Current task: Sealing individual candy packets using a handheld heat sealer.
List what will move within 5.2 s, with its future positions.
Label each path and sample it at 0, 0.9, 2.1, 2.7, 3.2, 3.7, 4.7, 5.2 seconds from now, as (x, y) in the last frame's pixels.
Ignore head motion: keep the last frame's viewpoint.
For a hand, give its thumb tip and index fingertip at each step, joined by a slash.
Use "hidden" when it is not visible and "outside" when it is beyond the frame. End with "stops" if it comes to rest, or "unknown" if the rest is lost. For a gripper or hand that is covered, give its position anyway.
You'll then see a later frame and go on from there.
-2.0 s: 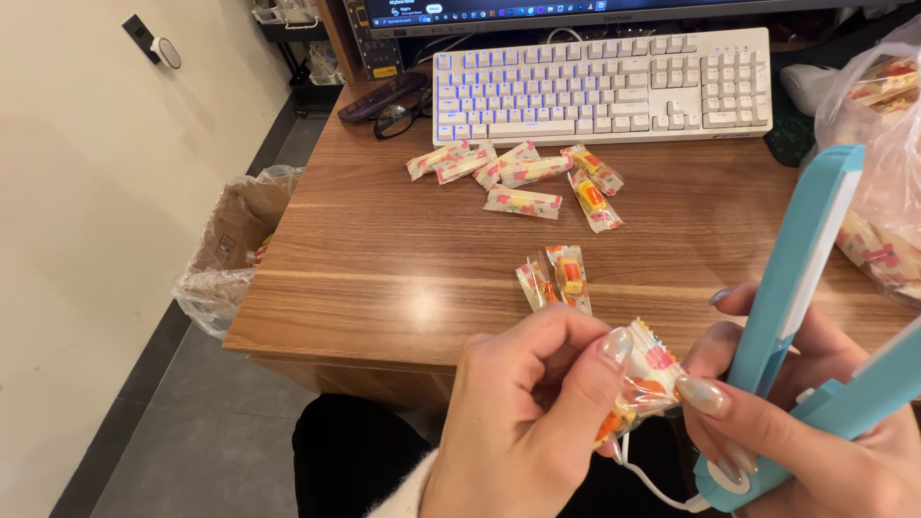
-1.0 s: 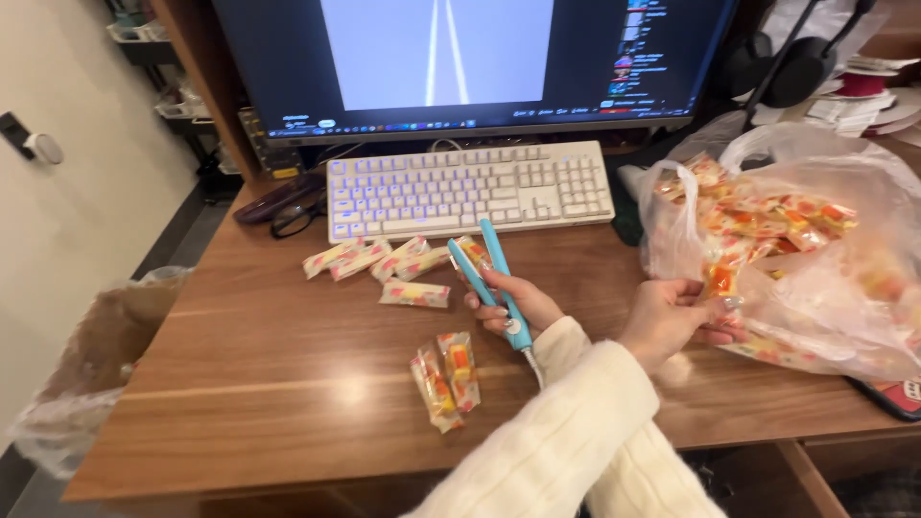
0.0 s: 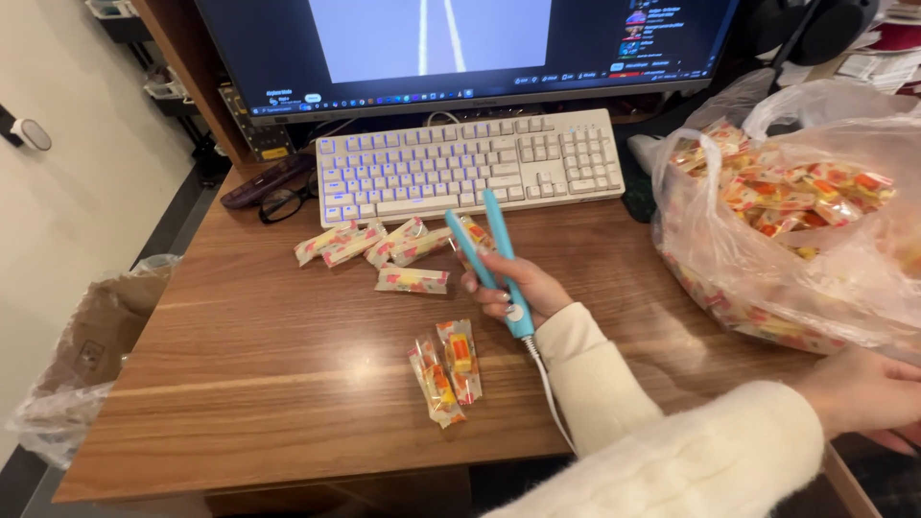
left hand: outside (907, 403)/(917, 409) (902, 394)/(911, 401) unknown

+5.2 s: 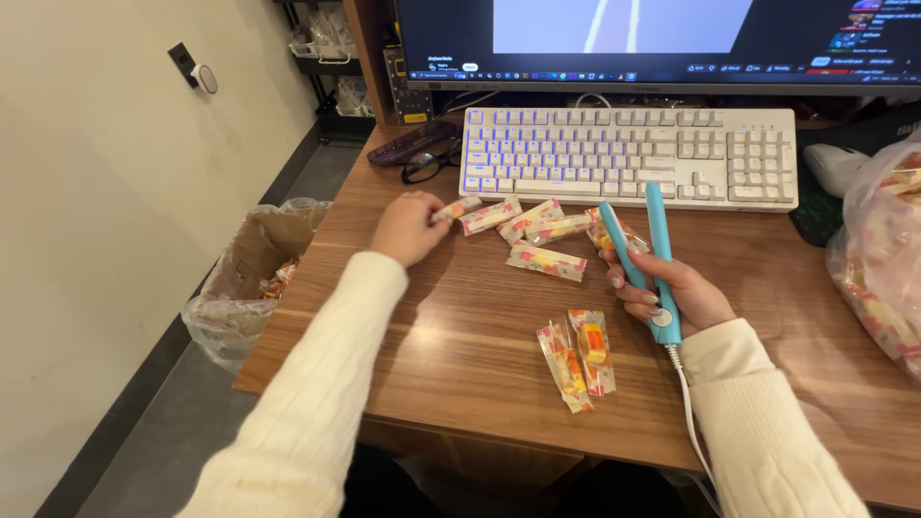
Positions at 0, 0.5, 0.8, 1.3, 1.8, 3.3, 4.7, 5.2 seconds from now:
turquoise handheld heat sealer: (648, 265) (660, 239) (655, 241) (641, 243) (644, 238) (602, 274) (593, 283) (592, 282)
floral candy packet: (455, 210) (591, 248) (592, 258) (571, 275) (582, 257) (563, 254) (545, 269) (545, 270)
left hand: (453, 225)/(448, 216) (585, 271)/(590, 243) (593, 285)/(591, 257) (576, 246)/(583, 259) (572, 242)/(576, 257) (571, 235)/(547, 220) (568, 228)/(563, 246) (570, 228)/(565, 246)
right hand: (628, 255)/(606, 258) (609, 243)/(625, 235) (605, 244)/(625, 234) (590, 255)/(607, 230) (596, 255)/(626, 216) (594, 246)/(585, 281) (581, 261)/(578, 286) (578, 259)/(576, 284)

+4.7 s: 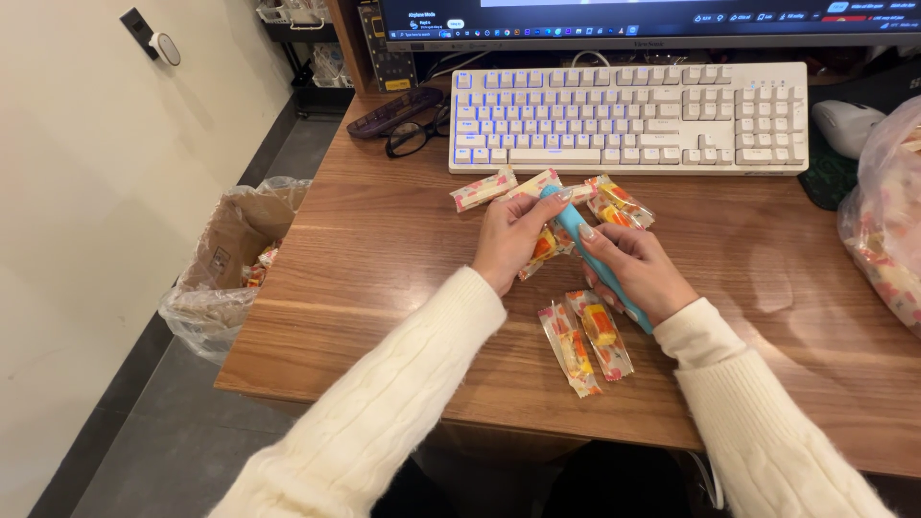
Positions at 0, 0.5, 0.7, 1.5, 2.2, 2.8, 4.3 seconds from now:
turquoise handheld heat sealer: (596, 256) (594, 256) (595, 257) (595, 257) (597, 256) (649, 227) (672, 224)
floral candy packet: (544, 243) (544, 244) (542, 246) (543, 247) (543, 246) (573, 219) hidden
left hand: (568, 197)/(563, 217) (570, 198)/(564, 217) (570, 198)/(565, 217) (574, 200)/(570, 218) (572, 201)/(567, 219) (569, 231)/(571, 227) (244, 216)/(225, 189)
right hand: (582, 233)/(580, 260) (580, 231)/(577, 258) (581, 233)/(578, 257) (582, 233)/(577, 256) (580, 233)/(576, 257) (661, 183)/(614, 218) (634, 218)/(637, 224)

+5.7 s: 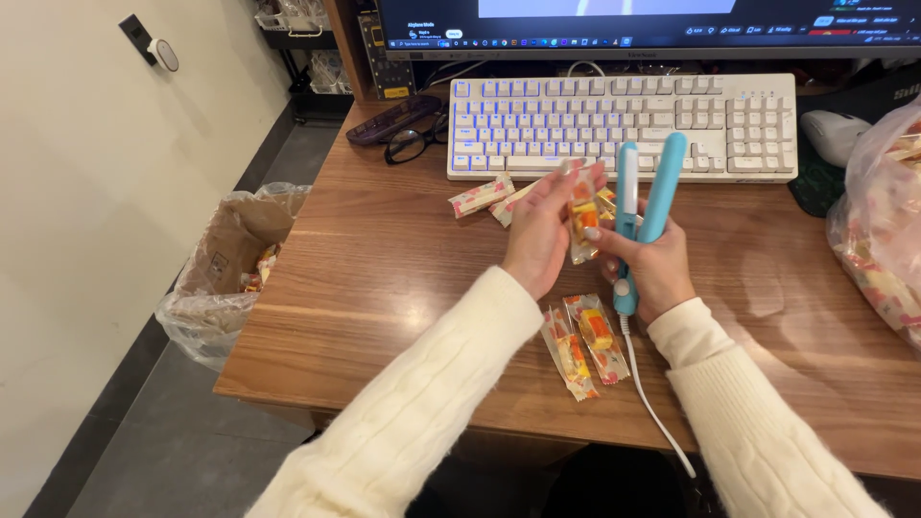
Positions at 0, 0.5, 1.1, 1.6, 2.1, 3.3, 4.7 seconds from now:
turquoise handheld heat sealer: (642, 223) (676, 215) (682, 214) (608, 248) (599, 255) (591, 266) (593, 266)
floral candy packet: (584, 216) (577, 244) (590, 244) (558, 220) (558, 230) (537, 257) (537, 255)
left hand: (578, 176)/(588, 164) (600, 203)/(601, 226) (600, 224)/(604, 229) (558, 213)/(551, 206) (571, 215)/(544, 196) (556, 205)/(551, 224) (556, 203)/(550, 224)
right hand: (583, 234)/(614, 211) (614, 217)/(653, 197) (623, 225)/(663, 200) (609, 214)/(588, 249) (589, 227)/(581, 248) (575, 247)/(572, 264) (575, 246)/(573, 263)

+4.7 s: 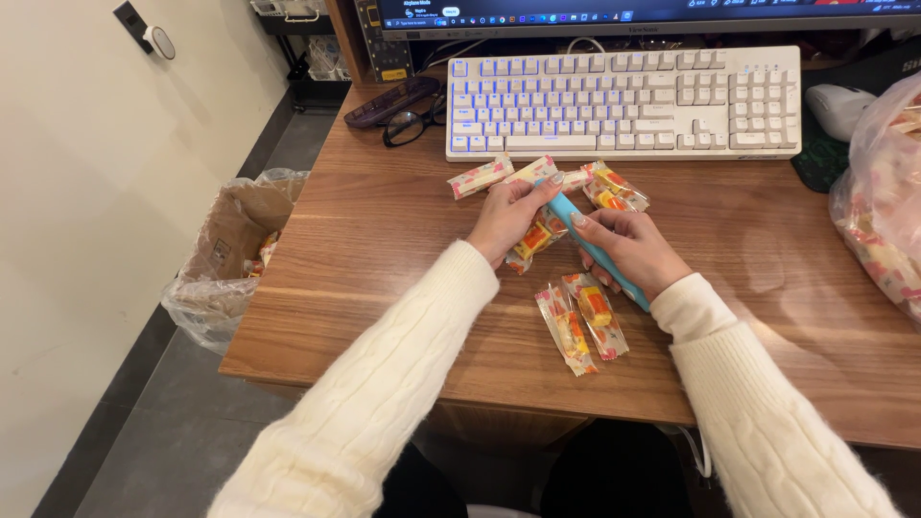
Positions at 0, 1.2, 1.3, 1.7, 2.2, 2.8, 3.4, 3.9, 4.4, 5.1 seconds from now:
turquoise handheld heat sealer: (593, 243) (593, 244) (595, 238) (648, 207) (650, 206) (652, 209) (640, 200) (638, 201) (655, 196) (672, 191)
floral candy packet: (537, 235) (537, 237) (540, 233) (566, 203) (296, 154) hidden hidden hidden hidden hidden
floral candy packet: (479, 177) (479, 177) (479, 177) (479, 177) (479, 177) (486, 173) (578, 211) (585, 210) (574, 209) (585, 229)
left hand: (556, 181)/(551, 203) (570, 182)/(563, 207) (568, 189)/(564, 206) (565, 215)/(564, 210) (305, 171)/(295, 164) (478, 195)/(476, 166) (583, 214)/(568, 213) (590, 205)/(574, 198) (599, 211)/(592, 199) (588, 205)/(598, 210)
right hand: (575, 224)/(573, 241) (576, 223)/(574, 241) (583, 219)/(579, 237) (656, 169)/(616, 203) (667, 165)/(618, 201) (669, 166)/(620, 205) (586, 224)/(610, 186) (589, 225)/(613, 197) (604, 206)/(632, 179) (615, 202)/(649, 170)

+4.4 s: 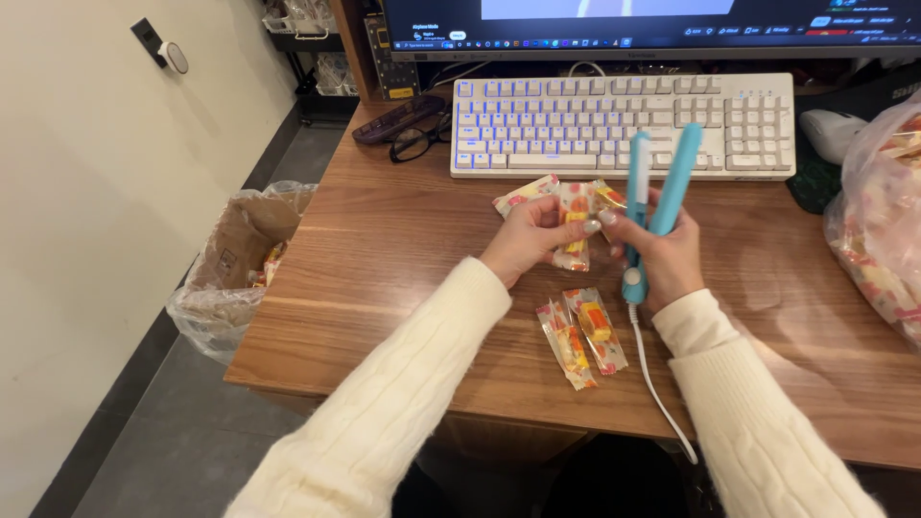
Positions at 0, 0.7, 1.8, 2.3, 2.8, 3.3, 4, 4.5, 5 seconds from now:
turquoise handheld heat sealer: (652, 214) (668, 209) (613, 238) (608, 247) (634, 225) (656, 208) (647, 218) (611, 242) (611, 247)
floral candy packet: (573, 226) (584, 245) (563, 222) (568, 219) (573, 218) (585, 247) (585, 242) (559, 228) (556, 231)
left hand: (597, 228)/(590, 216) (587, 222)/(596, 227) (566, 211)/(567, 213) (556, 205)/(551, 200) (577, 226)/(575, 218) (598, 241)/(596, 248) (596, 242)/(594, 239) (577, 228)/(572, 226) (578, 231)/(573, 230)
right hand: (602, 223)/(629, 197) (613, 220)/(646, 190) (614, 204)/(600, 232) (600, 209)/(585, 253) (595, 224)/(606, 233) (611, 225)/(629, 202) (623, 200)/(621, 221) (604, 217)/(596, 248) (599, 221)/(592, 247)

